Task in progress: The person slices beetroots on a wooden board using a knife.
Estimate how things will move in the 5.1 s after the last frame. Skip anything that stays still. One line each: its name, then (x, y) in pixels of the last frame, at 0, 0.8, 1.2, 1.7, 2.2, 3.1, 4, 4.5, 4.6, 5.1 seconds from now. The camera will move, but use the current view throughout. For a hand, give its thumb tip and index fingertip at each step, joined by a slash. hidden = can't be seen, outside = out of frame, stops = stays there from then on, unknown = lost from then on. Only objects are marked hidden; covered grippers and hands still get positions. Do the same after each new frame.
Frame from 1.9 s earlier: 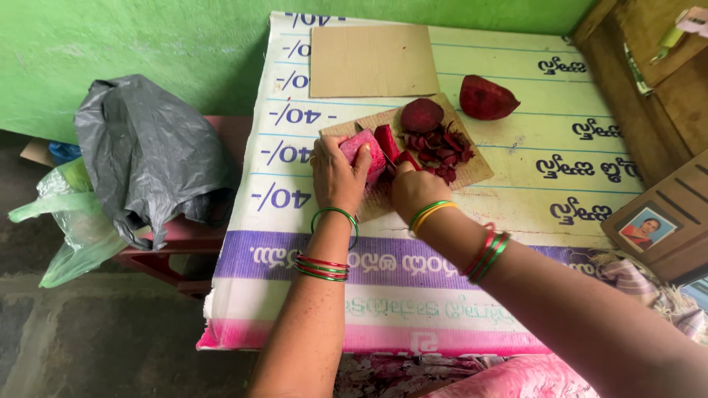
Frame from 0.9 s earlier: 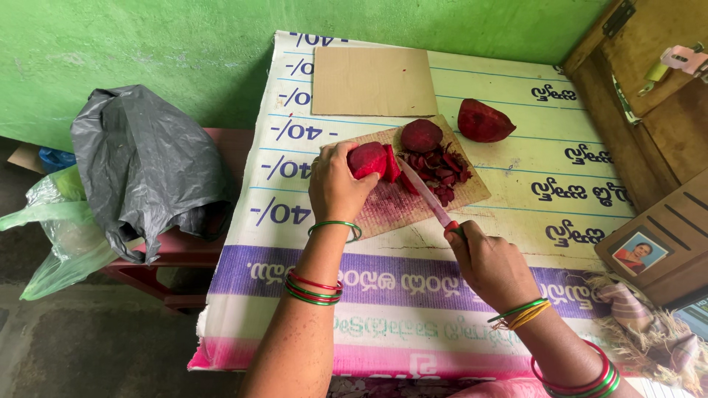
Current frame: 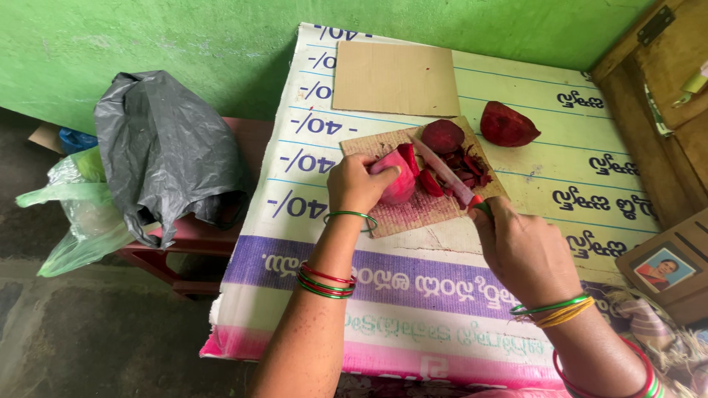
knife with red and green handle: (456, 185) (455, 191) (455, 189) (439, 178) (425, 178) (419, 196) (491, 152) (440, 106) (430, 99) (452, 102)
left hand: (398, 170)/(378, 166) (396, 197)/(385, 147) (407, 171)/(395, 155) (400, 190)/(380, 157) (401, 182)/(382, 159) (405, 180)/(382, 160) (398, 194)/(379, 159) (398, 194)/(379, 159) (395, 194)/(379, 159) (399, 188)/(380, 154)
right hand: (475, 213)/(494, 216) (474, 222)/(492, 224) (473, 218)/(490, 223) (458, 204)/(475, 207) (440, 207)/(458, 208) (435, 222)/(444, 218) (462, 206)/(487, 203) (418, 161)/(439, 144) (412, 153)/(429, 137) (442, 144)/(452, 153)

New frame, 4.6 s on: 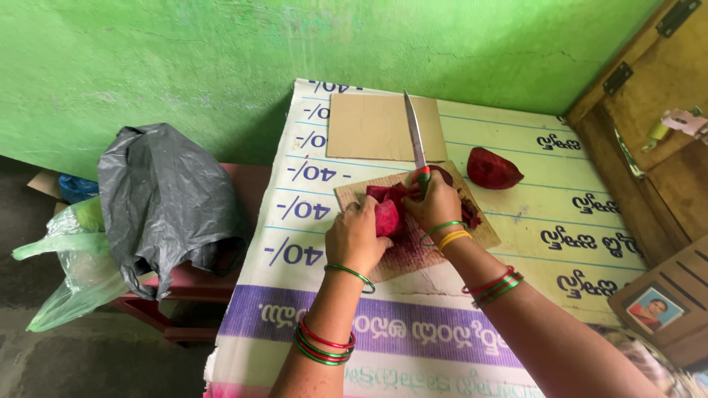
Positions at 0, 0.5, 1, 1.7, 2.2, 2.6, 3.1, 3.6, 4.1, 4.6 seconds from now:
knife with red and green handle: (418, 149) (438, 154) (402, 153) (419, 201) (422, 222) (419, 219) (413, 217) (403, 227) (401, 227) (409, 243)
peeled beetroot chunk: (385, 218) (386, 214) (386, 218) (387, 214) (382, 218) (383, 218) (379, 216) (380, 217) (378, 220) (391, 231)
left hand: (389, 242)/(372, 208) (393, 236)/(373, 204) (384, 237)/(374, 209) (390, 235)/(370, 207) (387, 227)/(373, 210) (387, 226)/(374, 212) (387, 227)/(371, 210) (389, 227)/(370, 212) (387, 224)/(367, 211) (402, 241)/(385, 230)
right hand: (403, 200)/(419, 184) (431, 192)/(441, 200) (404, 200)/(405, 191) (435, 233)/(444, 241) (446, 248)/(457, 247) (443, 247)/(459, 246) (436, 239)/(454, 237) (424, 257)/(438, 252) (417, 254)/(435, 251) (425, 279)/(445, 264)

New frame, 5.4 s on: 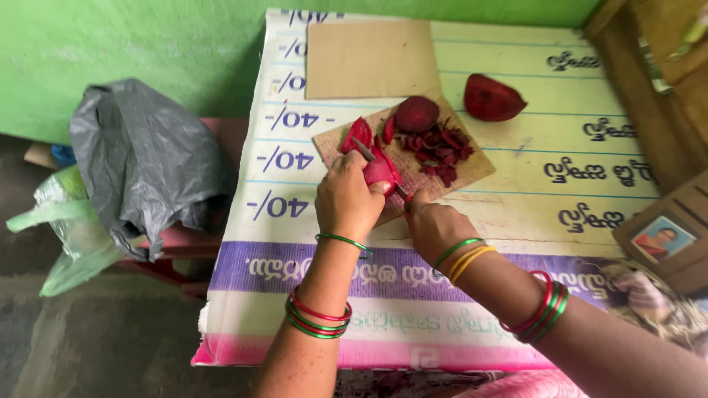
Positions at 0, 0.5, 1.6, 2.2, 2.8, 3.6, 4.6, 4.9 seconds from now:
knife with red and green handle: (394, 186) (396, 186) (414, 187) (411, 207) (408, 194) (404, 193) (377, 177) (377, 183)
peeled beetroot chunk: (377, 174) (376, 178) (381, 172) (382, 182) (380, 181) (373, 176) (358, 178) (356, 177)
left hand: (386, 183)/(364, 167) (384, 190)/(361, 171) (389, 184)/(366, 163) (386, 195)/(365, 169) (384, 196)/(363, 170) (376, 180)/(356, 160) (336, 152)/(318, 135) (332, 154)/(317, 138)
right hand: (414, 213)/(428, 209) (423, 210)/(435, 202) (439, 217)/(436, 214) (429, 237)/(450, 234) (434, 220)/(436, 220) (416, 207)/(435, 207) (404, 214)/(410, 208) (392, 210)/(406, 205)

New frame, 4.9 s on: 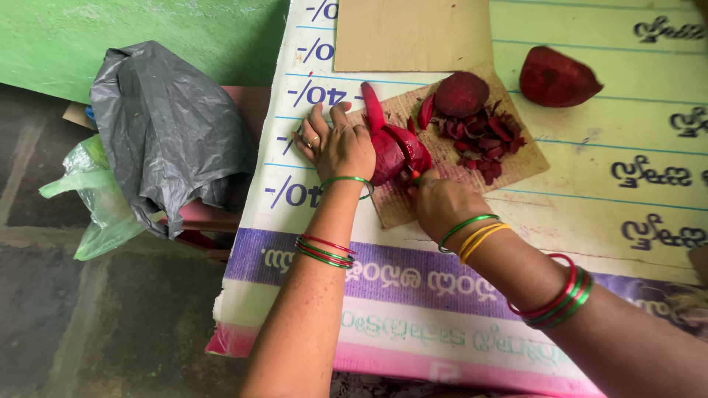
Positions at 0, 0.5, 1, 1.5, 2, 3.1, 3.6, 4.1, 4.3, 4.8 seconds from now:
knife with red and green handle: (407, 164) (435, 173) (477, 166) (481, 163) (490, 160) (498, 155) (497, 153) (451, 188) (450, 182) (453, 180)
peeled beetroot chunk: (384, 155) (380, 148) (386, 153) (386, 153) (378, 143) (377, 148) (381, 142) (377, 135) (388, 133) (391, 127)
small beetroot wedge: (373, 107) (373, 107) (385, 109) (377, 110) (370, 110) (389, 90) (405, 110) stops
left hand: (359, 128)/(344, 109) (354, 108)/(349, 105) (413, 132)/(385, 94) (418, 88)/(388, 94) (412, 158)/(358, 107) (396, 94)/(347, 76) (410, 150)/(361, 104) (360, 122)/(349, 113) (373, 130)/(351, 110) (409, 148)/(369, 108)
right hand: (422, 194)/(438, 189) (455, 216)/(461, 228) (487, 216)/(474, 230) (491, 214)/(474, 230) (499, 210)/(476, 224) (507, 209)/(483, 223) (504, 208)/(484, 222) (478, 226)/(490, 230) (473, 215)/(491, 219) (477, 213)/(493, 217)

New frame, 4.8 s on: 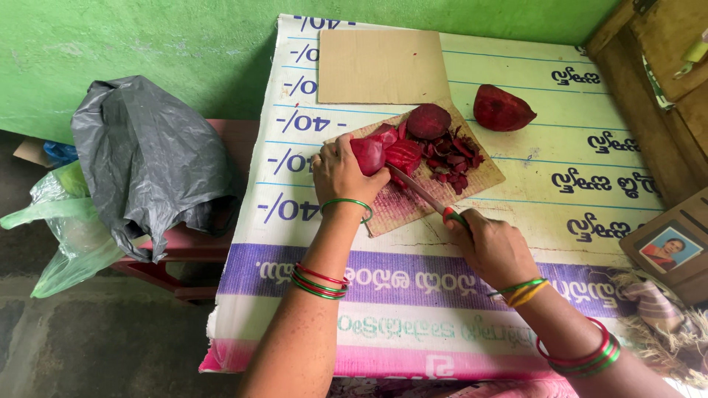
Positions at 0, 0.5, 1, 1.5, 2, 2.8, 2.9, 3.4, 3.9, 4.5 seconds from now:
knife with red and green handle: (427, 197) (441, 220) (439, 195) (443, 210) (441, 185) (456, 192) (455, 193) (433, 197) (424, 199) (410, 185)
peeled beetroot chunk: (366, 155) (368, 170) (366, 168) (387, 181) (382, 180) (380, 184) (381, 182) (383, 178) (380, 179) (377, 179)
left hand: (386, 172)/(349, 137) (377, 193)/(356, 138) (379, 194)/(350, 147) (402, 207)/(394, 147) (391, 193)/(372, 167) (385, 200)/(382, 162) (393, 194)/(375, 162) (389, 187)/(376, 162) stops
right hand: (451, 224)/(463, 228) (472, 252)/(482, 254) (468, 216)/(476, 220) (471, 238)/(475, 240) (472, 226)/(477, 227) (490, 233)/(492, 227) (489, 235)/(491, 231) (460, 235)/(472, 235) (448, 237)/(473, 243) (432, 222)/(452, 221)

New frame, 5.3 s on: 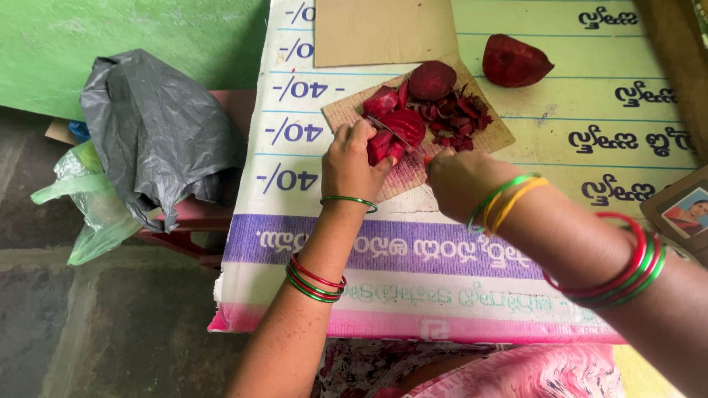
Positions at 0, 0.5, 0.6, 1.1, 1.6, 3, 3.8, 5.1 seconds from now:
knife with red and green handle: (405, 143) (402, 152) (400, 150) (398, 163) (421, 182) (443, 164) (412, 167) (391, 144)
peeled beetroot chunk: (383, 147) (379, 146) (381, 148) (383, 152) (383, 149) (365, 149) (368, 149) (364, 138)
left hand: (393, 161)/(372, 136) (390, 159)/(368, 133) (388, 161)/(370, 135) (393, 166)/(374, 142) (394, 161)/(373, 137) (378, 159)/(356, 129) (375, 155)/(358, 139) (377, 145)/(358, 130)
right hand: (451, 185)/(455, 175) (424, 183)/(440, 179) (425, 173)/(438, 169) (423, 183)/(432, 170) (443, 215)/(462, 213) (454, 209)/(467, 211) (432, 206)/(457, 204) (410, 180)/(429, 177)

